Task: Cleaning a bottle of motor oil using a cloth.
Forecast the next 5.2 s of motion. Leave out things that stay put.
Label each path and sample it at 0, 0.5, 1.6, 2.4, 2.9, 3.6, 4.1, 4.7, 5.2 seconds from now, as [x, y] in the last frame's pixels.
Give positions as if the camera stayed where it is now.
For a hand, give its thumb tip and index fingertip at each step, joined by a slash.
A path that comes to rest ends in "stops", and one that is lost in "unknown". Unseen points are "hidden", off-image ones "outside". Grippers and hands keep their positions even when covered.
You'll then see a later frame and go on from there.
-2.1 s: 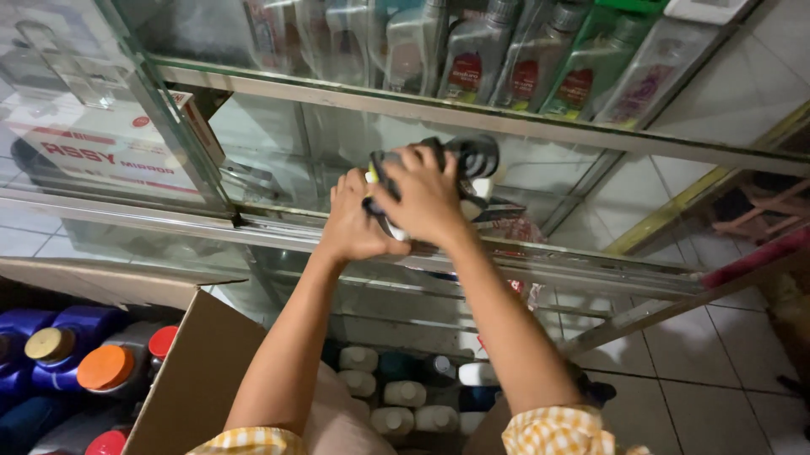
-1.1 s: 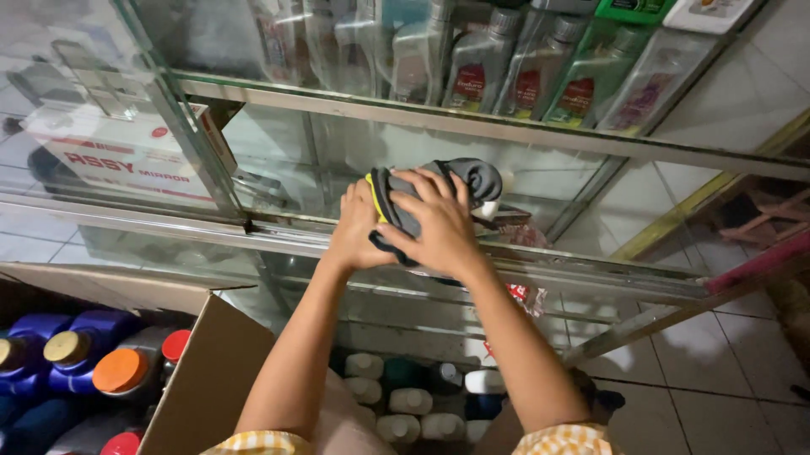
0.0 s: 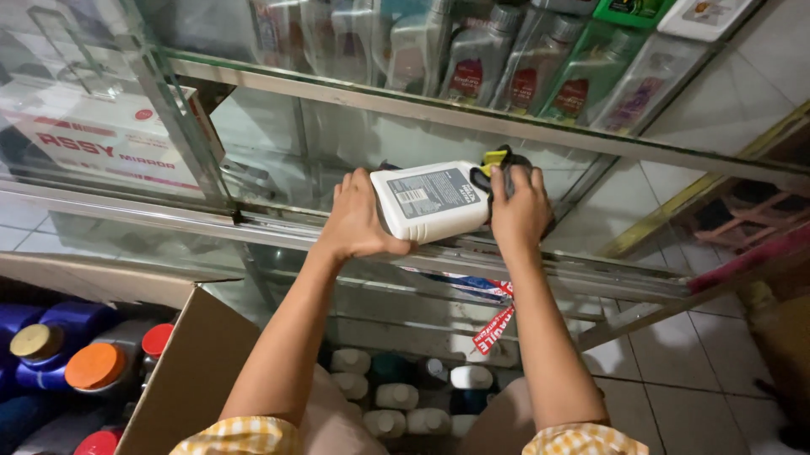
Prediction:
white Shell Helix motor oil bottle: [433, 201] [438, 201] [431, 201] [429, 189] [444, 187] [437, 185] [396, 169] stops
gray and yellow cloth: [506, 179] [430, 205] [484, 172] [512, 185] [512, 189] [511, 181] [419, 162] [425, 213] [409, 208]
left hand: [421, 256]/[377, 191] [409, 255]/[380, 196] [416, 246]/[375, 178] [377, 190]/[375, 157] [408, 188]/[396, 184] [405, 185]/[400, 175] [381, 189]/[384, 167] [373, 169]/[360, 153] [372, 170]/[367, 145]
right hand: [493, 172]/[507, 173] [377, 246]/[390, 230] [474, 178]/[484, 171] [508, 170]/[519, 159] [525, 150]/[528, 153] [500, 143]/[518, 141] [431, 159]/[423, 158] [415, 238]/[423, 212] [390, 231]/[388, 218]

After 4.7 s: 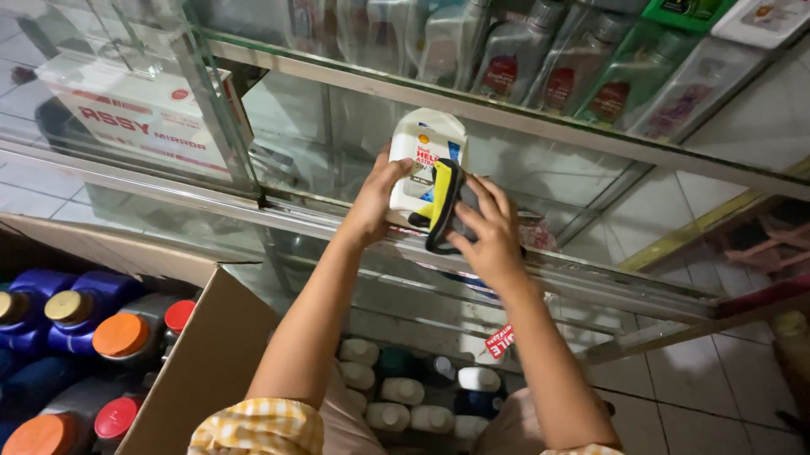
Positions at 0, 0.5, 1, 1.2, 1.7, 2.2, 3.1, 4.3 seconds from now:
white Shell Helix motor oil bottle: [425, 167] [428, 162] [432, 160] [432, 160] [443, 167] stops
gray and yellow cloth: [453, 207] [439, 201] [455, 202] [450, 202] [482, 165] [459, 161] [458, 152] [440, 133]
left hand: [406, 159]/[392, 142] [405, 159]/[401, 134] [417, 164]/[403, 133] [416, 167]/[402, 133] [431, 188]/[411, 131] [432, 181]/[411, 130] [429, 179]/[415, 129] [435, 187]/[413, 138]
right hand: [441, 231]/[452, 206] [417, 222]/[416, 209] [408, 226]/[421, 204] [414, 223]/[423, 202] [463, 186]/[478, 181] [442, 178]/[454, 175] [440, 159]/[453, 156] [411, 123]/[426, 105]

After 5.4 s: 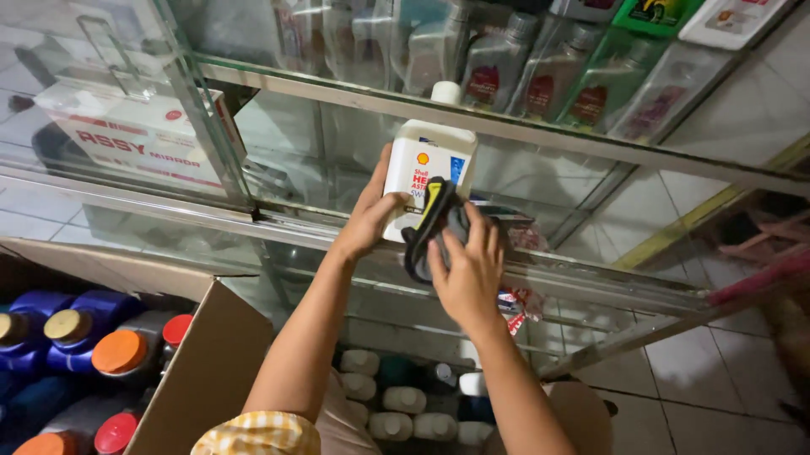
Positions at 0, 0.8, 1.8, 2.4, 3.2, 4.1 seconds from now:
white Shell Helix motor oil bottle: [428, 177] [435, 211] [446, 228] [461, 226] [472, 224] [462, 230]
gray and yellow cloth: [443, 230] [554, 222] [486, 201] [485, 190] [451, 209] [470, 247]
left hand: [410, 196]/[393, 147] [422, 239]/[399, 186] [454, 306]/[386, 191] [440, 287]/[417, 189] [439, 292]/[413, 191] [432, 290]/[409, 195]
right hand: [432, 243]/[443, 231] [565, 231]/[611, 220] [469, 210]/[482, 200] [467, 206]/[474, 194] [431, 226]/[442, 215] [455, 262]/[459, 253]

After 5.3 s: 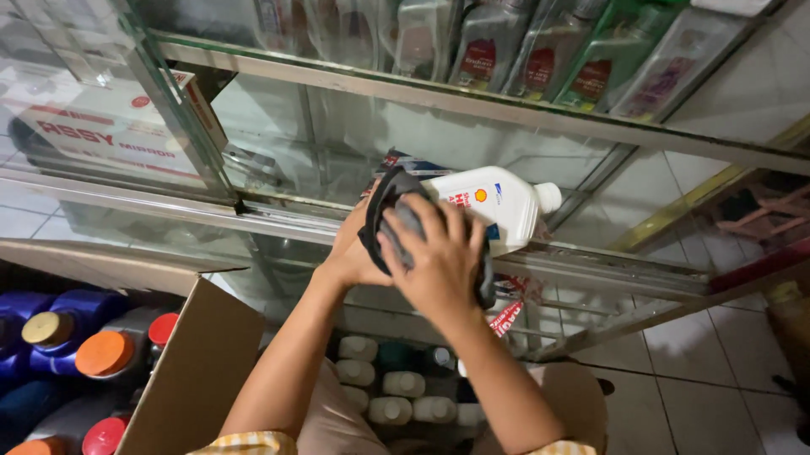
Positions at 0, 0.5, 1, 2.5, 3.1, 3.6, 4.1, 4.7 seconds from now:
white Shell Helix motor oil bottle: [466, 215] [459, 221] [454, 215] [466, 209] [449, 217] [444, 215] [446, 216] [449, 219]
gray and yellow cloth: [418, 230] [496, 194] [510, 169] [433, 230] [475, 191] [493, 213] [468, 225] [498, 224]
left hand: [420, 286]/[399, 184] [421, 282]/[398, 181] [421, 279]/[401, 179] [415, 251]/[399, 172] [419, 278]/[400, 183] [409, 274]/[391, 189] [411, 277]/[392, 188] [429, 236]/[397, 192]
right hand: [452, 217]/[462, 210] [452, 193]/[465, 183] [496, 161]/[511, 163] [375, 257]/[375, 229] [419, 214]/[426, 182] [457, 243]/[459, 217] [431, 268]/[421, 237] [452, 266]/[467, 228]

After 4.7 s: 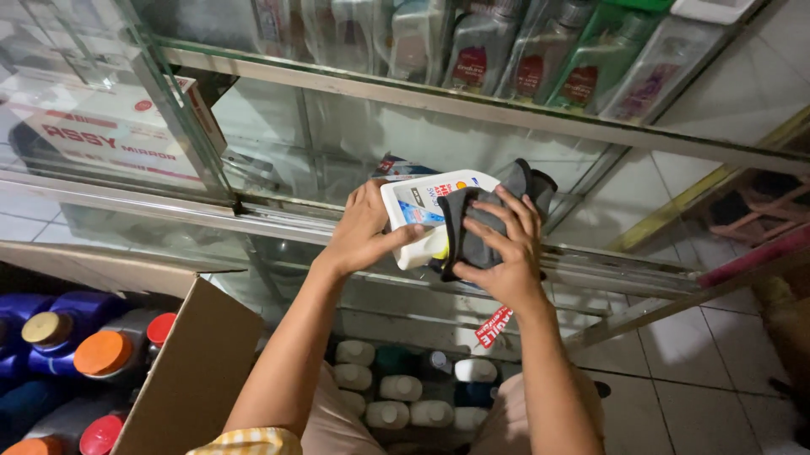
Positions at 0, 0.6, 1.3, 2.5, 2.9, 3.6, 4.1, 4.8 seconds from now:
gray and yellow cloth: [491, 220] [484, 214] [463, 217] [499, 180] [430, 174] [501, 168] [496, 178] [492, 173]
left hand: [423, 232]/[392, 191] [409, 231]/[387, 191] [404, 232]/[387, 192] [410, 225]/[387, 189] [409, 226]/[386, 197] [420, 274]/[390, 180] [415, 270]/[388, 179] [419, 266]/[387, 177]
right hand: [446, 263]/[461, 224] [460, 251]/[453, 229] [437, 253]/[436, 235] [449, 160]/[465, 157] [392, 181]/[402, 170] [492, 164]/[509, 157] [466, 192]/[461, 169] [458, 181]/[472, 161]

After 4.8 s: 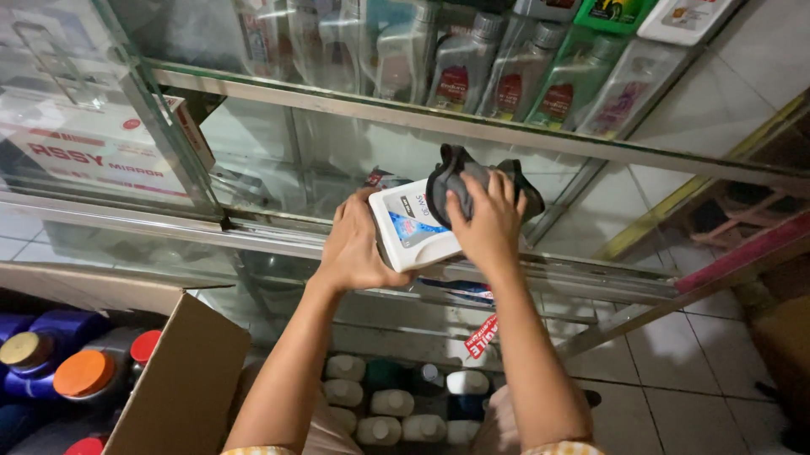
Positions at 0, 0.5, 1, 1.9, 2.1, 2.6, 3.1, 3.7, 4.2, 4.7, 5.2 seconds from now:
white Shell Helix motor oil bottle: [430, 220] [434, 223] [437, 229] [428, 232] stops
gray and yellow cloth: [478, 188] [507, 178] [514, 175] [534, 200] [479, 199] [431, 201] [409, 214] [413, 209] [414, 209] [443, 187] [505, 181]
left hand: [410, 280]/[378, 193] [413, 284]/[377, 202] [395, 247]/[381, 199] [400, 251]/[398, 207] [401, 252]/[397, 209] [396, 247]/[392, 213] [390, 246]/[384, 210] [390, 246]/[388, 206] [392, 245]/[389, 204] [392, 247]/[391, 207] [397, 251]/[397, 205]
right hand: [446, 197]/[459, 177] [495, 179]/[510, 172] [501, 171]/[511, 172] [561, 205]/[565, 183] [471, 204]/[492, 184] [411, 214]/[427, 193] [392, 231]/[403, 214] [394, 223]/[407, 208] [398, 218]/[410, 204] [419, 190]/[431, 183] [480, 184]/[507, 179]

